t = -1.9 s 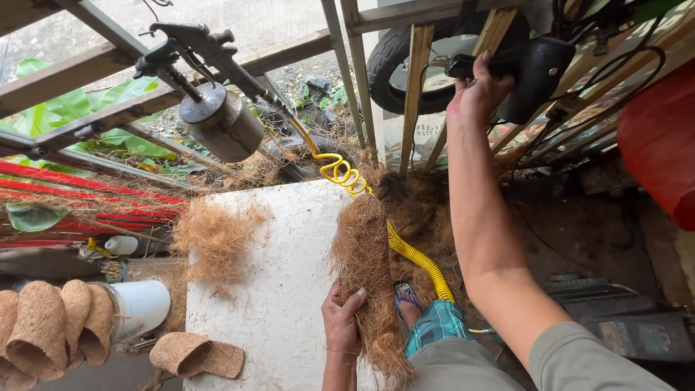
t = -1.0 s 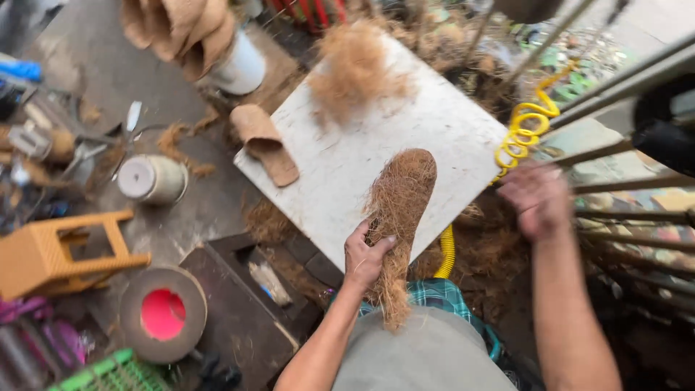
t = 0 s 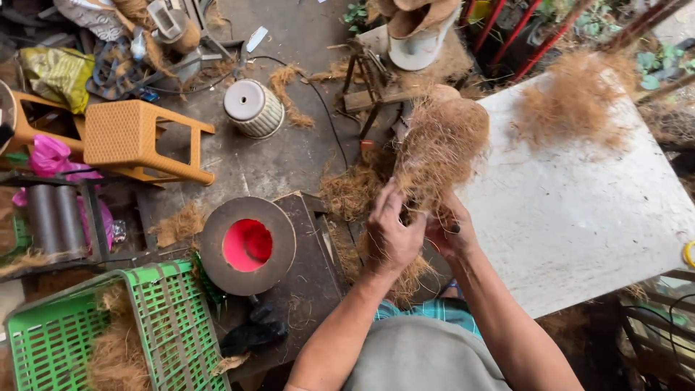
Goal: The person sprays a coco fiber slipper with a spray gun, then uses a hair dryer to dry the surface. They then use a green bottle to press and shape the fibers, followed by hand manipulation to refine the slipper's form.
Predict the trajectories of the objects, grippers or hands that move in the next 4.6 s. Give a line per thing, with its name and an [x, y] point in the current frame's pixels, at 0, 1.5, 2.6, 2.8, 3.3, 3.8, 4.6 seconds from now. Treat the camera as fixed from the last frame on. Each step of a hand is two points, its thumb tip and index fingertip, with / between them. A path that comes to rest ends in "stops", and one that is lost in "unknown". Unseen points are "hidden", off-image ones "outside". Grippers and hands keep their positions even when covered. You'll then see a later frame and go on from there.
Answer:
coco fiber slipper on a shoe last: [437, 157] [229, 58] outside outside outside [113, 190] [206, 172]
left hand: [423, 205]/[410, 192] [213, 66]/[209, 93] outside outside [2, 204]/[20, 224] [100, 150]/[120, 160] [192, 152]/[200, 155]
right hand: [448, 186]/[433, 196] [268, 66]/[274, 67] [2, 121]/[22, 144] outside outside/[23, 228] [119, 204]/[147, 204] [204, 257]/[198, 285]

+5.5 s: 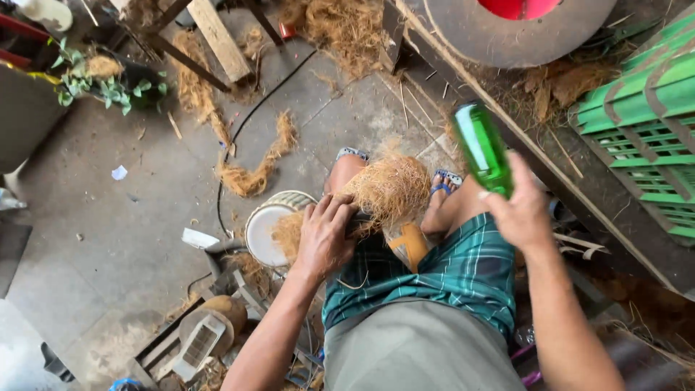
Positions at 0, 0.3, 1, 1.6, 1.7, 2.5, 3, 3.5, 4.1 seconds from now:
coco fiber slipper on a shoe last: [375, 198] [365, 207] [371, 211] [366, 206] [369, 209] [370, 199] [361, 190] [362, 175] [357, 167]
green glass bottle: [484, 154] [412, 183] [371, 212] [381, 196] [377, 203] [412, 181] [407, 189] [400, 182] [396, 196]
left hand: [348, 239]/[355, 209] [359, 243]/[361, 215] [358, 246]/[362, 219] [360, 240]/[363, 210] [359, 241]/[362, 211] [365, 227]/[352, 203] [363, 218]/[348, 198] [365, 214]/[348, 195] [357, 206]/[329, 191]
right hand: [483, 196]/[504, 153] [429, 223]/[433, 174] [416, 238]/[390, 190] [425, 228]/[402, 176] [418, 232]/[395, 183] [430, 217]/[433, 171] [408, 216]/[427, 182] [391, 207]/[396, 194] [392, 215]/[390, 206]

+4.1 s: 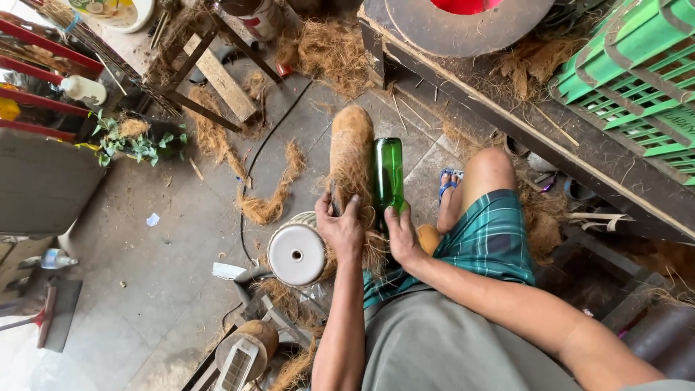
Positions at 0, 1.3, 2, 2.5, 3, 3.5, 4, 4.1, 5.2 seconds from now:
coco fiber slipper on a shoe last: [351, 163] [418, 136] [451, 131] [543, 103] [523, 148] [534, 156] [527, 140] [530, 136] [504, 176]
green glass bottle: [389, 181] [549, 26] [597, 36] stops
left hand: [356, 199]/[329, 190] [391, 210]/[389, 172] [423, 204]/[426, 167] [511, 186]/[493, 159] [517, 236]/[494, 194] [493, 107]/[513, 72] [461, 97]/[471, 131] [469, 99]/[465, 128] [473, 132]/[472, 98]
right hand: [392, 205]/[391, 199] [518, 79]/[556, 50] [521, 84]/[506, 92] [642, 37]/[634, 8] [591, 109]/[578, 80] [607, 114]/[572, 79] [647, 73]/[552, 52] [658, 65]/[557, 47] [531, 115]/[518, 104]

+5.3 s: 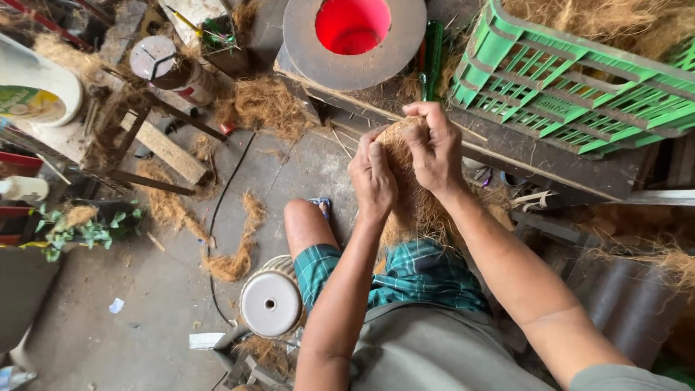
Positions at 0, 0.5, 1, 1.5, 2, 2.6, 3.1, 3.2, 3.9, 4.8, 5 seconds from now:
coco fiber slipper on a shoe last: [407, 179] [403, 182] [401, 184] [409, 184] [406, 184] [383, 174] [350, 148] [346, 151] [382, 182] [403, 212] [412, 218]
left hand: [367, 149]/[382, 129] [384, 147]/[381, 142] [397, 157]/[377, 143] [405, 165]/[390, 143] [380, 148]/[385, 142] [355, 154]/[356, 154] [292, 156]/[295, 146] [289, 165]/[293, 159] [314, 201]/[323, 194] [353, 251]/[357, 235] [365, 248]/[375, 251]
right hand: [411, 129]/[403, 121] [421, 124]/[403, 123] [418, 123]/[400, 122] [400, 121]/[407, 130] [407, 120]/[398, 118] [394, 135]/[383, 124] [478, 133]/[475, 119] [466, 170]/[462, 174] [435, 208]/[451, 190] [457, 141]/[443, 133] [456, 147]/[436, 142]

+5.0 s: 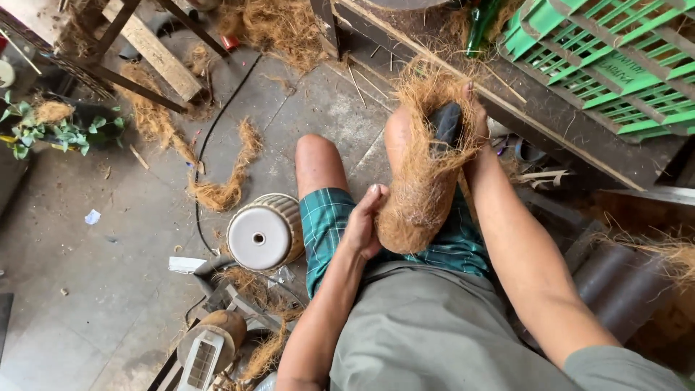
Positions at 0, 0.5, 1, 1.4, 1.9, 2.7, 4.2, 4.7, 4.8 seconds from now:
coco fiber slipper on a shoe last: [427, 168] [427, 165] [395, 144] [402, 142] [411, 136] [399, 183] [402, 160] [386, 136] [375, 124]
left hand: [377, 188]/[386, 193] [407, 152]/[409, 141] [370, 142]/[366, 134] [373, 147]/[382, 126] [407, 124]/[379, 102] [412, 161]/[398, 130] [388, 132]/[402, 132] [362, 102]/[381, 106] [352, 97]/[358, 110]
right hand: [486, 101]/[466, 91] [465, 60]/[444, 63] [416, 119]/[416, 91] [418, 142]/[430, 113] [422, 156]/[437, 116] [424, 129]/[417, 111] [459, 39]/[454, 36] [454, 61]/[439, 39] [431, 112]/[419, 86]

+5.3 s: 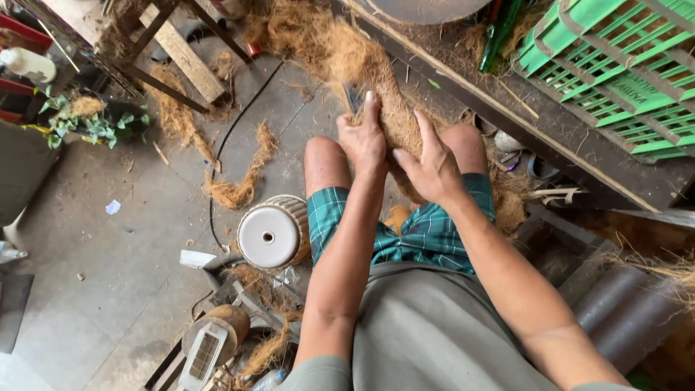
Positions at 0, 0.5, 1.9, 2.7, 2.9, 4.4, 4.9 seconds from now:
coco fiber slipper on a shoe last: [386, 114] [409, 120] [408, 125] [392, 126] [354, 128] [454, 81] [431, 71]
left hand: [366, 94]/[356, 114] [377, 110]/[379, 98] [399, 129]/[379, 110] [388, 129]/[363, 116] [346, 135]/[342, 141] [408, 187]/[368, 155] [401, 178]/[385, 136]
right hand: [399, 152]/[416, 112] [431, 131]/[438, 100] [402, 156]/[410, 142] [458, 123]/[436, 122] [466, 146]/[442, 133] outside [479, 15]/outside

